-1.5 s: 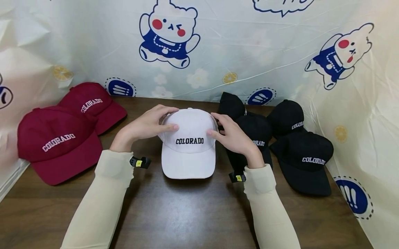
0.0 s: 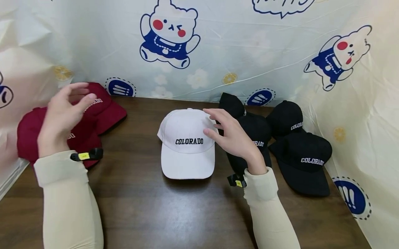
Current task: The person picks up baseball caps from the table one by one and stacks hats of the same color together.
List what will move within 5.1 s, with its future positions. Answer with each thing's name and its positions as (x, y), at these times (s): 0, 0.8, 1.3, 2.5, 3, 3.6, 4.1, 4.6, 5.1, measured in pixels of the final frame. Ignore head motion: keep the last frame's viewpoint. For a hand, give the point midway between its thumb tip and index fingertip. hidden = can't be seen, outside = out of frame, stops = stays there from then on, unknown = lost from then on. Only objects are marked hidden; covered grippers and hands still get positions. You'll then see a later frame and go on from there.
maroon Colorado baseball cap: (67, 142) (62, 141) hidden (116, 129) (134, 145) (139, 157) (134, 157) (120, 142) (113, 144)
left hand: (83, 90) (33, 108) unknown
right hand: (199, 121) (190, 127) (188, 129) (175, 125) (156, 127) (151, 149) (154, 140) (137, 123) (126, 122)

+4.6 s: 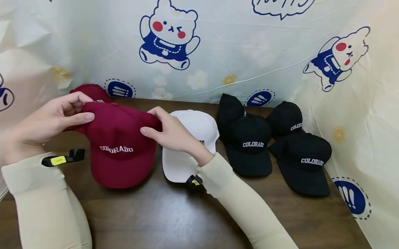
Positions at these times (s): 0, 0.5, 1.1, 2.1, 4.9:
maroon Colorado baseball cap: (121, 145) (113, 146) (111, 151) (111, 148) (100, 171)
left hand: (87, 113) (81, 117) (88, 120) (87, 117) unknown
right hand: (137, 125) (127, 124) (128, 125) (126, 132) (179, 116)

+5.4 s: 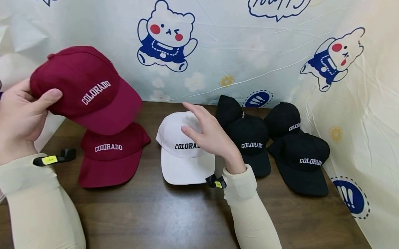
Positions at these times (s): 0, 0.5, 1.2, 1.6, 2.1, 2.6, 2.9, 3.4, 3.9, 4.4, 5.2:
maroon Colorado baseball cap: hidden (113, 121) (124, 144) (127, 146) (124, 151) (116, 159) (112, 158) (103, 147) (103, 149) (106, 152) (105, 151)
right hand: (176, 116) (169, 116) (155, 124) (154, 133) (148, 136) (140, 141) (137, 141) (122, 127) (121, 129) (122, 136) (119, 146)

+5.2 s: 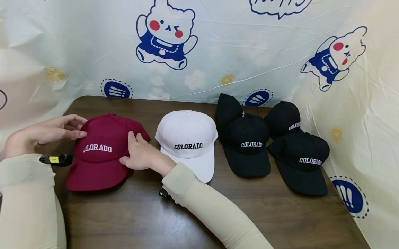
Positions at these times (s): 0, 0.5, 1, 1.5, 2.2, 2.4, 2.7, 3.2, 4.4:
left hand: (78, 128) (75, 124) (63, 117) (72, 96) (136, 94) (161, 99) (193, 110) (214, 128) (234, 128)
right hand: (117, 145) (113, 142) (111, 141) (186, 124) (257, 110) (257, 112) (255, 116) (252, 123) (262, 128)

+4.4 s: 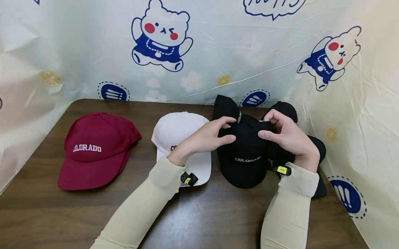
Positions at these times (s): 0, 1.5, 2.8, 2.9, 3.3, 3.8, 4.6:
left hand: (229, 129) (238, 129) (235, 126) (234, 125) (228, 115) (223, 104) (218, 107)
right hand: (257, 128) (264, 124) (257, 124) (256, 123) (255, 124) (271, 109) (268, 106)

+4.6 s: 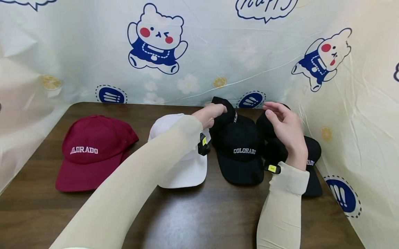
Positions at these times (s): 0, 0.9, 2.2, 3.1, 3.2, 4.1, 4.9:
black Colorado baseball cap: (224, 112) (223, 103) (242, 134) (249, 152) (249, 154) (243, 155) (241, 151)
left hand: (213, 108) (219, 96) (243, 113) (238, 123) (239, 125) (230, 129) (227, 125)
right hand: (261, 107) (261, 107) (272, 103) (269, 123) (269, 123) (262, 131) (254, 123)

